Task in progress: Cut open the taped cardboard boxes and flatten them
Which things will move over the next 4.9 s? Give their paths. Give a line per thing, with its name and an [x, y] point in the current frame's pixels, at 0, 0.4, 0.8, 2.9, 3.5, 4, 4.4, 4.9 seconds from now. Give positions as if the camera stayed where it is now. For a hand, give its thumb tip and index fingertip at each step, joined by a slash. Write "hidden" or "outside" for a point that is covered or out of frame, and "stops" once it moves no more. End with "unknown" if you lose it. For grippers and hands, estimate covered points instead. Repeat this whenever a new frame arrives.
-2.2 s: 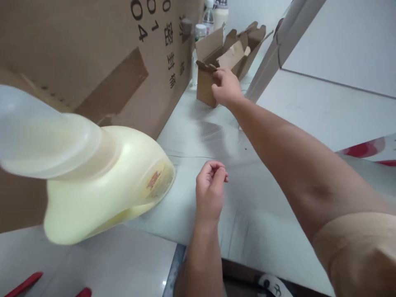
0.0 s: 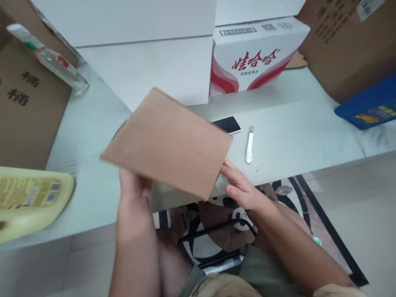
small brown taped cardboard box: [168, 144] [184, 139] [187, 155] [183, 154] [185, 154] [188, 155] [188, 154] [183, 149]
white utility knife: [249, 145] [249, 145] [249, 145] [221, 189] [206, 194] [244, 155] [255, 144] [246, 142]
left hand: [142, 145]/[155, 147] [149, 149]/[186, 161] [162, 154]/[165, 158] [171, 164]/[173, 147] [173, 165]/[176, 148] [174, 165]/[176, 148] [175, 164]/[170, 140] [195, 190]/[171, 146]
right hand: [223, 190]/[207, 162] [224, 183]/[222, 150] [213, 192]/[199, 179] [222, 193]/[213, 187] [217, 192]/[207, 191] unknown

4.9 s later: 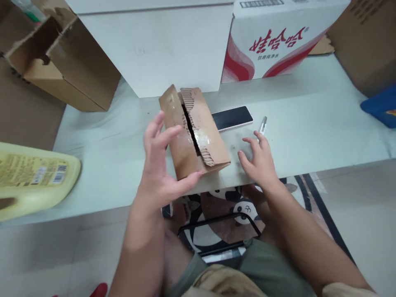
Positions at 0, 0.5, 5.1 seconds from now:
small brown taped cardboard box: [194, 134] [170, 129] [253, 256]
left hand: [204, 179]/[182, 129] [129, 139]/[117, 133] unknown
right hand: [239, 152]/[242, 141] [234, 157]/[230, 154] [263, 218]/[240, 185]

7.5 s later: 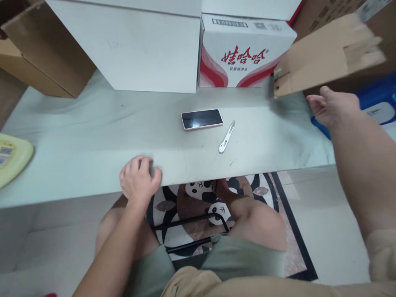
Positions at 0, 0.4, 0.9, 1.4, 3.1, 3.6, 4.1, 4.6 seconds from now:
small brown taped cardboard box: [43, 51] [43, 51] [43, 51] [30, 54] [150, 144] [157, 141] [158, 147] [159, 149]
left hand: [155, 167]/[154, 163] [152, 167]/[152, 164] [106, 143]/[109, 144] [82, 136]/[89, 138] [55, 135]/[75, 119] [89, 130]/[86, 123] [118, 130]/[107, 110] [121, 131]/[127, 122]

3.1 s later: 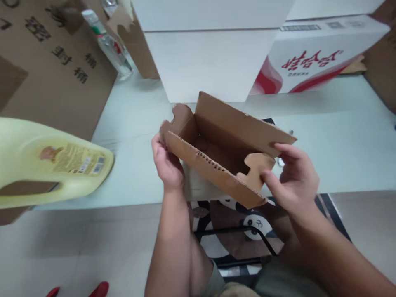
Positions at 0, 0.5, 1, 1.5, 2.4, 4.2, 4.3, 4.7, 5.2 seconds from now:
small brown taped cardboard box: [220, 153] [234, 149] [230, 155] [233, 157] [232, 158] [231, 159] [226, 159] [222, 160] [231, 153]
white utility knife: [282, 160] [282, 160] [282, 160] [282, 160] [282, 160] [282, 160] [282, 160] [282, 160] [287, 148]
left hand: [158, 145]/[164, 130] [193, 142]/[185, 134] [204, 140]/[193, 121] [206, 141]/[205, 131] [206, 141]/[207, 132] unknown
right hand: [258, 170]/[271, 144] [254, 192]/[280, 135] [266, 179]/[265, 158] [279, 186]/[269, 160] [269, 183]/[262, 169] [266, 183]/[247, 162] [264, 182]/[246, 163] [273, 160]/[264, 144] [280, 160]/[281, 158]

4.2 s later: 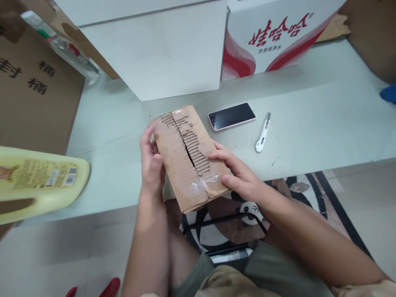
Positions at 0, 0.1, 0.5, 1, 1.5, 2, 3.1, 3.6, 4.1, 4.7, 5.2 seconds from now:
small brown taped cardboard box: [191, 157] [190, 157] [191, 157] [195, 150] [200, 141] [195, 128] [194, 129] [196, 129] [197, 129] [190, 128] [181, 126]
white utility knife: [263, 133] [263, 133] [263, 133] [263, 135] [272, 121] [323, 155] [246, 172] [255, 175] [280, 189] [278, 130] [265, 126]
right hand: [221, 179]/[207, 158] [220, 177]/[206, 159] [238, 151]/[231, 135] [257, 148]/[260, 146] [264, 138]/[265, 127] [326, 156]/[278, 147] [234, 164]/[228, 170] [239, 165]/[231, 172] [256, 172]/[249, 179] [253, 142]/[268, 129] [230, 155]/[228, 151]

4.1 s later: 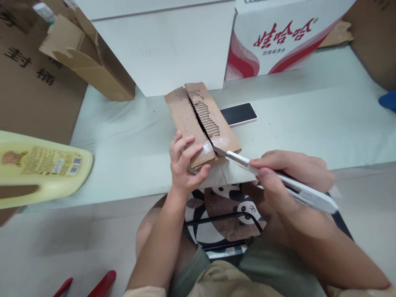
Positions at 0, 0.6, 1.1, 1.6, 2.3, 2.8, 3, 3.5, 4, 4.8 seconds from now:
small brown taped cardboard box: [202, 124] [194, 122] [184, 123] [172, 131] [172, 138] stops
white utility knife: [277, 178] [279, 130] [266, 125] stops
left hand: [210, 165]/[203, 147] [194, 159]/[189, 141] [149, 144]/[140, 138] unknown
right hand: [256, 164]/[249, 171] [254, 141]/[268, 130] [231, 153]/[229, 148] [213, 166]/[210, 154] [214, 157]/[209, 150] [186, 196]/[184, 193] [172, 205]/[171, 197] [184, 194]/[183, 196] [222, 159]/[218, 161] [208, 227]/[206, 208]

